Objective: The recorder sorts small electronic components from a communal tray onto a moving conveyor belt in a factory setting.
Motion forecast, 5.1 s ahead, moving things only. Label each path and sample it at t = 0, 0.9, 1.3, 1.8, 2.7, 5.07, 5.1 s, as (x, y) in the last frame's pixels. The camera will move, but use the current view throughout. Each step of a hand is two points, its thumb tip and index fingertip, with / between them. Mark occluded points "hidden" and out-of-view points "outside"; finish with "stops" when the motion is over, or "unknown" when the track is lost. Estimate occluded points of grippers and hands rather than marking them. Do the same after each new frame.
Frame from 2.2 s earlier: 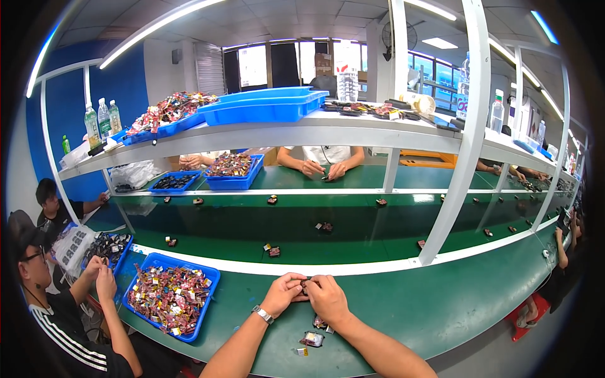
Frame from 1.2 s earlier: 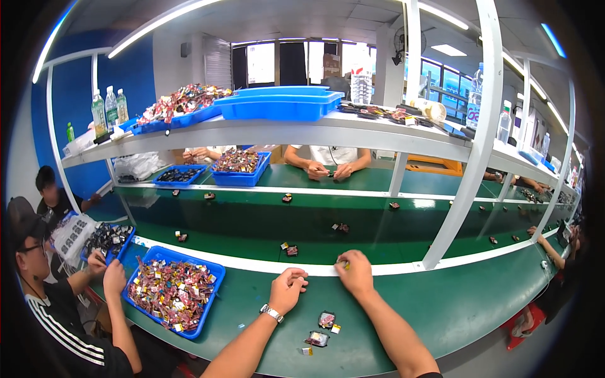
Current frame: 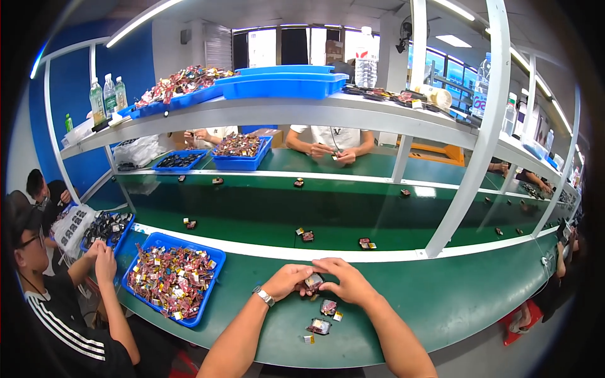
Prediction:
small black casing with circuit board and battery: (313, 282) (325, 273) (325, 273) (322, 273) (333, 269) (320, 270) (320, 269)
left hand: (309, 268)/(320, 276) (310, 280)/(318, 267) (310, 277)/(317, 267) (307, 274)/(313, 267) (302, 272)/(307, 264) (310, 270)/(315, 264) (309, 270)/(314, 265)
right hand: (322, 288)/(316, 262) (318, 282)/(318, 279) (317, 283)/(315, 279) (314, 280)/(313, 275) (312, 280)/(308, 273) (315, 274)/(317, 269) (315, 274)/(317, 268)

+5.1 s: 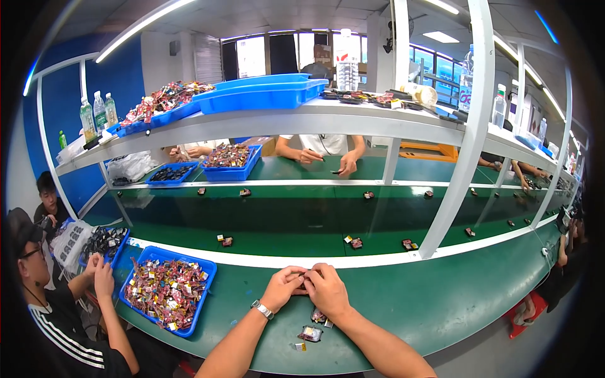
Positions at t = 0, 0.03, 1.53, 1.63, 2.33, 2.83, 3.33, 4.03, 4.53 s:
small black casing with circuit board and battery: (305, 278) (306, 278) (389, 243) stops
small black casing with circuit board and battery: (354, 243) (354, 243) (362, 248) (336, 261) (305, 283) stops
right hand: (307, 281)/(308, 276) (307, 281)/(308, 275) (355, 253)/(369, 240) (337, 268)/(348, 248) (315, 289)/(309, 279) (312, 286)/(311, 283) (313, 289)/(312, 286) (308, 286)/(307, 282) (308, 285)/(305, 280)

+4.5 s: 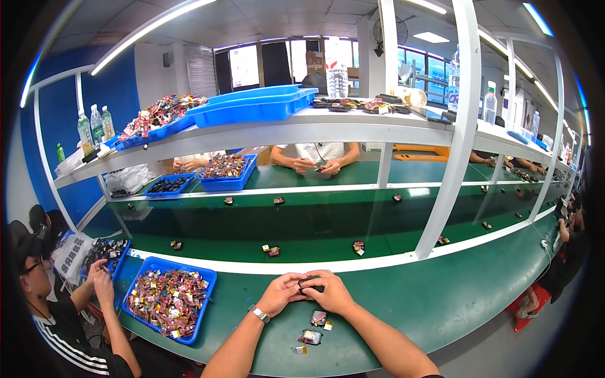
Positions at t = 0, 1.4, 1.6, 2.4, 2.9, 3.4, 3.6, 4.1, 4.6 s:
small black casing with circuit board and battery: (302, 286) (303, 281) (301, 282) (301, 285) (301, 285) (298, 282) (317, 272) (348, 259) (384, 242)
small black casing with circuit board and battery: (272, 250) (272, 250) (272, 250) (272, 250) (272, 250) (272, 250) (272, 250) (306, 250) (291, 286)
left hand: (299, 286)/(305, 277) (296, 284)/(300, 276) (296, 284)/(299, 275) (299, 283)/(304, 275) (299, 283)/(305, 277) (297, 281)/(301, 274) (296, 279)/(297, 268) (302, 282)/(306, 276) (292, 273)/(303, 278)
right hand: (306, 290)/(303, 285) (304, 290)/(299, 284) (303, 290)/(300, 283) (307, 285)/(305, 280) (307, 285)/(306, 282) (300, 291)/(301, 278) (314, 275)/(317, 265) (324, 249)/(337, 236) (317, 291)/(319, 266)

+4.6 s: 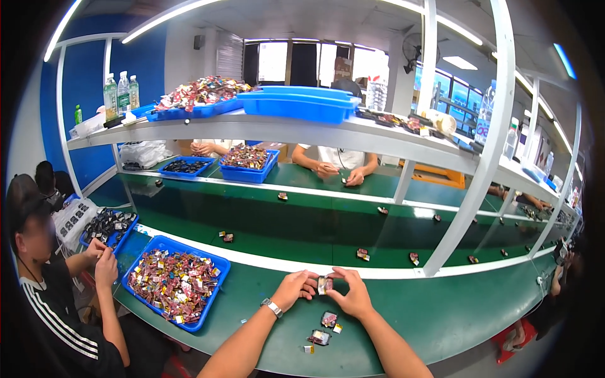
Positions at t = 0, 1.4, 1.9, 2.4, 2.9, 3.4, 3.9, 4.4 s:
left hand: (306, 272)/(316, 279) (315, 287)/(323, 279) (316, 292)/(324, 280) (318, 291)/(325, 281) (314, 287)/(322, 280) (312, 287)/(320, 281) stops
right hand: (328, 293)/(335, 269) (326, 293)/(326, 289) (323, 293)/(322, 290) (324, 295)/(323, 293) (321, 294)/(319, 290) (320, 294)/(317, 288) (319, 293)/(317, 286) (318, 293)/(315, 284)

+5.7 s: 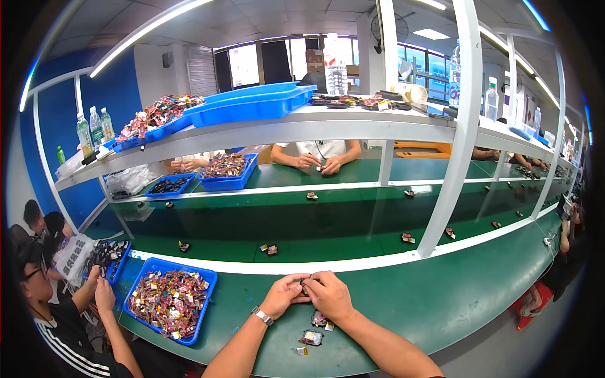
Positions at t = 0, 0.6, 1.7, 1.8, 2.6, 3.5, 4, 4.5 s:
small black casing with circuit board and battery: (304, 286) (302, 285) (329, 273) (340, 250) (361, 244) stops
small black casing with circuit board and battery: (271, 249) (271, 249) (271, 249) (271, 249) (282, 275) (303, 284) (304, 288) (306, 289)
left hand: (302, 285)/(308, 277) (299, 285)/(305, 276) (296, 274)/(297, 266) (286, 269)/(289, 267) (277, 267)/(283, 268) (302, 284)/(307, 274) (305, 292)/(309, 276) (303, 290)/(308, 280)
right hand: (308, 286)/(308, 284) (307, 289)/(306, 284) (319, 276)/(318, 262) (331, 257)/(331, 243) (314, 277)/(312, 251) (310, 290)/(309, 286) (311, 291)/(310, 289) (309, 293)/(309, 292)

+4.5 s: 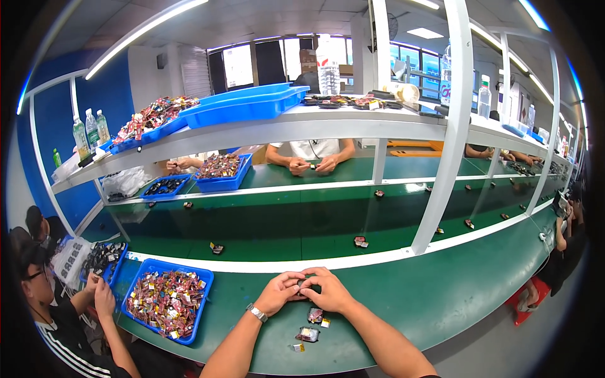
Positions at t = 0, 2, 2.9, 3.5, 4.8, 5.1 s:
small black casing with circuit board and battery: (301, 285) (298, 281) (301, 282) (302, 279) (347, 244) (347, 244)
small black casing with circuit board and battery: (217, 249) (217, 249) (217, 249) (217, 249) (210, 292) (265, 294)
left hand: (298, 287)/(303, 277) (293, 279)/(297, 271) (296, 281)/(301, 274) (294, 278)/(296, 267) (282, 264)/(291, 271) (294, 280)/(300, 285)
right hand: (305, 291)/(304, 289) (300, 283)/(299, 278) (304, 283)/(302, 279) (302, 286)/(303, 274) (307, 292)/(302, 260) (304, 299)/(300, 265)

